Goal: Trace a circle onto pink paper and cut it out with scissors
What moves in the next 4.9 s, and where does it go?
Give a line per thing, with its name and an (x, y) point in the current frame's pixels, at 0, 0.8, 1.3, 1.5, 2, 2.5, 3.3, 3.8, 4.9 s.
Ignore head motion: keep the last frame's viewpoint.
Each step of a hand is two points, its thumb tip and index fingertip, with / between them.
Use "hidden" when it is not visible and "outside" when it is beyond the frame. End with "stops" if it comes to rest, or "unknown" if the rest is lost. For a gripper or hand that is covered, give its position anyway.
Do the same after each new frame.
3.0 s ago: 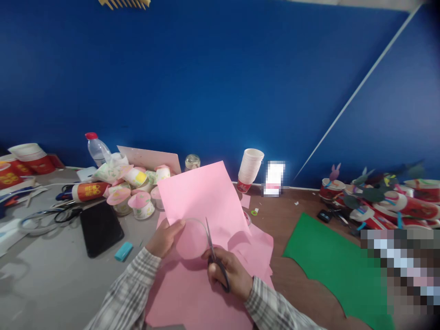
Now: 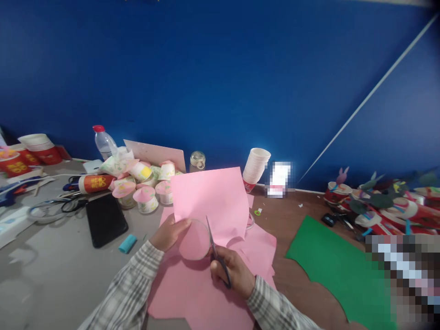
right hand: (210, 263)/(208, 262) (210, 263)/(207, 260) (209, 264)/(206, 260) (209, 263)/(206, 261) (207, 266)/(204, 261) (207, 266)/(205, 261) (205, 268)/(205, 262) stops

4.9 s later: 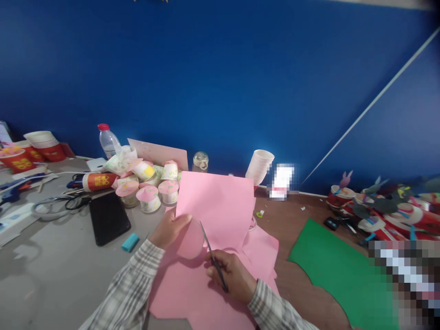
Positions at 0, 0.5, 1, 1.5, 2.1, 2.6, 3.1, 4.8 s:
black-handled scissors: (212, 256) (211, 255) (210, 256) (209, 256) (209, 256) (209, 256) (234, 240) (234, 244)
pink paper sheet: (216, 212) (217, 213) (217, 215) (218, 216) (218, 217) (219, 217) (205, 211) (213, 212)
right hand: (206, 272)/(204, 265) (206, 272)/(204, 265) (206, 273)/(204, 267) (206, 275)/(203, 267) (206, 275)/(203, 267) (206, 276)/(203, 267) (233, 260)/(221, 240) (236, 271)/(221, 250)

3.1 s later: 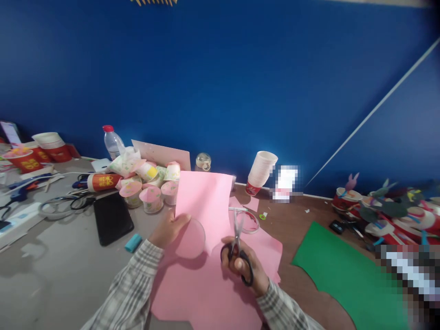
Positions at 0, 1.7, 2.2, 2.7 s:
black-handled scissors: (236, 242) (237, 246) (224, 254) (224, 250)
pink paper sheet: (207, 213) (216, 214) (223, 212) (225, 210)
pink paper circle: hidden (195, 220) (196, 219) (197, 211)
right hand: (235, 262)/(224, 242) (240, 274)/(223, 252) (222, 276)/(216, 269) (220, 268)/(216, 259)

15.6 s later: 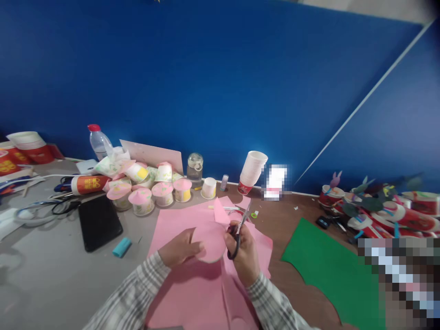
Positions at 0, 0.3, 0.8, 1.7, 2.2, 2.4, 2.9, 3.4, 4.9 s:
black-handled scissors: (238, 232) (227, 219) (226, 217) (218, 244) (218, 238) (217, 237) (216, 235) (216, 235) hidden
pink paper sheet: (230, 234) (230, 232) (226, 225) (229, 221) stops
pink paper circle: (209, 243) (200, 228) (195, 225) (188, 219) (196, 224) stops
left hand: (207, 247)/(216, 233) (208, 237)/(207, 215) unknown
right hand: (225, 234)/(230, 225) (217, 220)/(223, 212) (213, 221)/(216, 214) (213, 262)/(209, 251) (210, 251)/(210, 245) (209, 249)/(210, 243) stops

